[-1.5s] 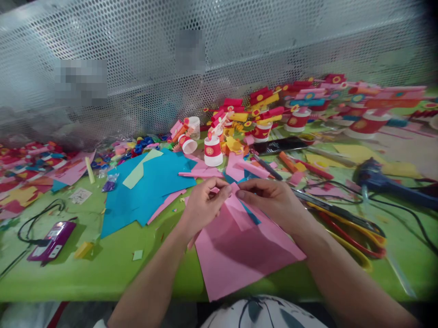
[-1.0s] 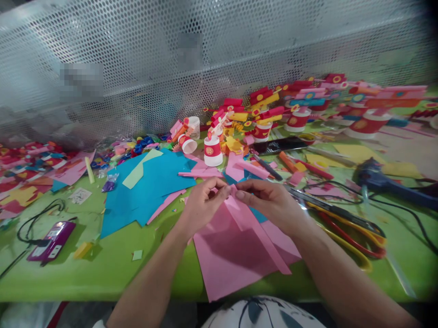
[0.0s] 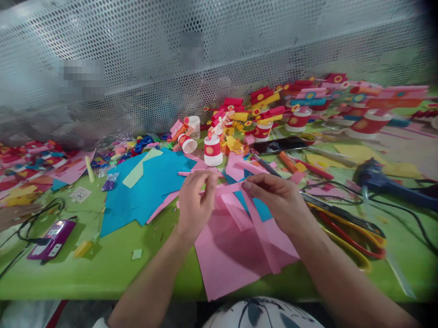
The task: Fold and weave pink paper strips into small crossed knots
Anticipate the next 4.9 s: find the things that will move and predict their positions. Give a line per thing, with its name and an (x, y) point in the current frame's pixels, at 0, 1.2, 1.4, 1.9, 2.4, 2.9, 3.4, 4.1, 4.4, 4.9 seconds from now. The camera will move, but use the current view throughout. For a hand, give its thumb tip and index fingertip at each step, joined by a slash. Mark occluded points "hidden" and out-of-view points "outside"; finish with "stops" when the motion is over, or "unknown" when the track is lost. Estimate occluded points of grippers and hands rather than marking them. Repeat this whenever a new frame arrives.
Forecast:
folded pink paper strip: (239, 188) (232, 186) (232, 185) (231, 185) (229, 185) (230, 183) (231, 189) (234, 189) (233, 187) (237, 188)
left hand: (214, 179)/(221, 184) (234, 189)/(236, 191) (233, 187)/(234, 188) (232, 185)/(230, 188) (228, 183)/(228, 185) (234, 187)/(238, 190) (233, 185)/(232, 188) (230, 182)/(230, 185) (227, 180)/(229, 183) (233, 184)/(235, 187)
right hand: (243, 183)/(244, 187) (236, 185)/(237, 187) (236, 186)/(236, 186) (235, 186)/(236, 190) (232, 193)/(233, 188) (237, 182)/(238, 190) (234, 187)/(237, 193) (235, 192)/(232, 190) (227, 197)/(230, 188) (239, 185)/(237, 191)

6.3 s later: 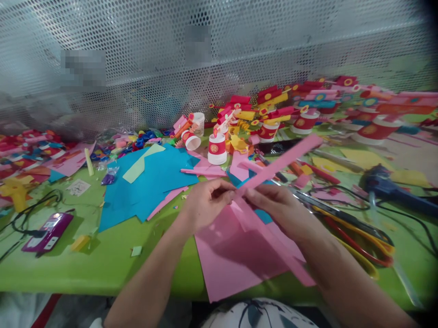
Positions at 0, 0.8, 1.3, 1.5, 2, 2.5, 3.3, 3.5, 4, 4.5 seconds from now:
folded pink paper strip: (240, 194) (241, 182) (240, 185) (239, 184) (241, 183) (242, 186) (241, 183) (241, 184) (237, 185) (239, 188)
left hand: (235, 193)/(240, 192) (243, 183)/(239, 187) (239, 179)/(239, 185) (236, 178)/(238, 183) (241, 184)/(240, 185) (235, 177)/(235, 183) (241, 184)/(241, 186) (239, 183)/(238, 185) stops

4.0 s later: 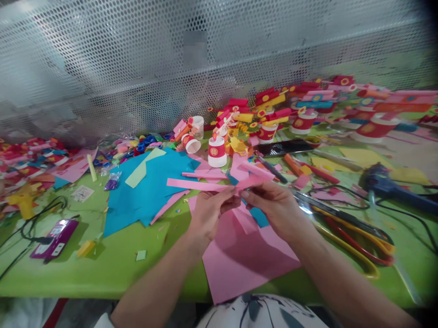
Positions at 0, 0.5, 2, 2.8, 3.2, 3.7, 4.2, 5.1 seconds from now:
left hand: (238, 187)/(238, 190) (236, 186)/(238, 187) (243, 187)/(245, 184) (242, 187)/(242, 188) (246, 191)/(245, 190) (246, 193)/(246, 192) (237, 187)/(235, 186) (241, 190)/(241, 191)
right hand: (241, 192)/(241, 189) (240, 193)/(239, 189) (243, 191)/(245, 191) (242, 192)/(242, 194) (243, 188)/(245, 196) (244, 188)/(248, 197) (241, 192)/(242, 197) (239, 193)/(242, 196)

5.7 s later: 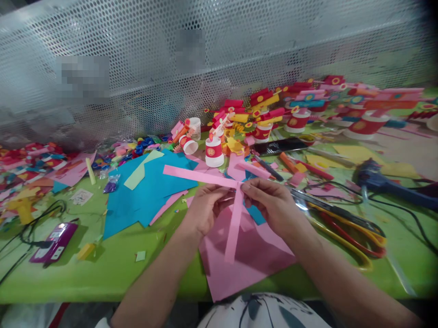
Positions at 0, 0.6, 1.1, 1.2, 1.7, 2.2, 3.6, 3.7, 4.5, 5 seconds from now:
left hand: (233, 188)/(235, 186) (237, 186)/(235, 190) (238, 184)/(240, 188) (240, 186)/(241, 188) (239, 189)/(235, 187) (239, 190)/(237, 188) (224, 182)/(229, 178) (228, 184)/(234, 179) (236, 189)/(243, 184) (237, 187)/(243, 184)

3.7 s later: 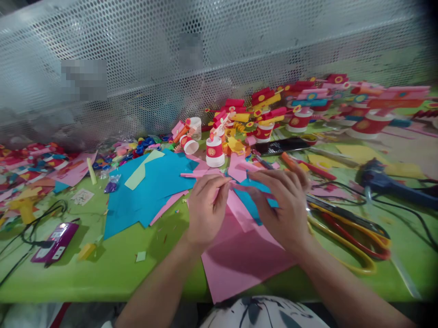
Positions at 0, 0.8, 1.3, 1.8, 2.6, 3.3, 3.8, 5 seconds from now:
left hand: (228, 184)/(234, 179) (237, 189)/(244, 185) (238, 187)/(244, 184) (242, 190)/(245, 191) (240, 187)/(242, 190) (238, 186)/(240, 190) (237, 191)/(242, 194) (245, 189)/(244, 180)
right hand: (251, 185)/(250, 176) (244, 190)/(241, 190) (243, 188)/(245, 191) (243, 188)/(242, 189) (241, 190)/(241, 189) (240, 189)/(240, 188) (240, 190)/(237, 187) (248, 182)/(251, 178)

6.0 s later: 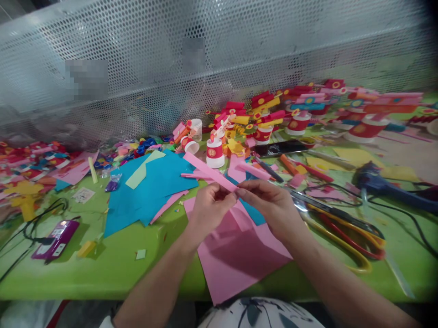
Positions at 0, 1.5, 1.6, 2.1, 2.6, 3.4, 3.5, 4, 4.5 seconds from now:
folded pink paper strip: (233, 188) (242, 191) (242, 191) (244, 189) (246, 193) (245, 193) (244, 193) (239, 193) (239, 190)
left hand: (238, 192)/(237, 197) (242, 191)/(239, 184) (241, 191)/(238, 182) (237, 193)/(244, 184) (236, 195)/(251, 190) (233, 193)/(249, 188) (232, 193)/(248, 189) (234, 192)/(245, 186) (236, 186)/(236, 185)

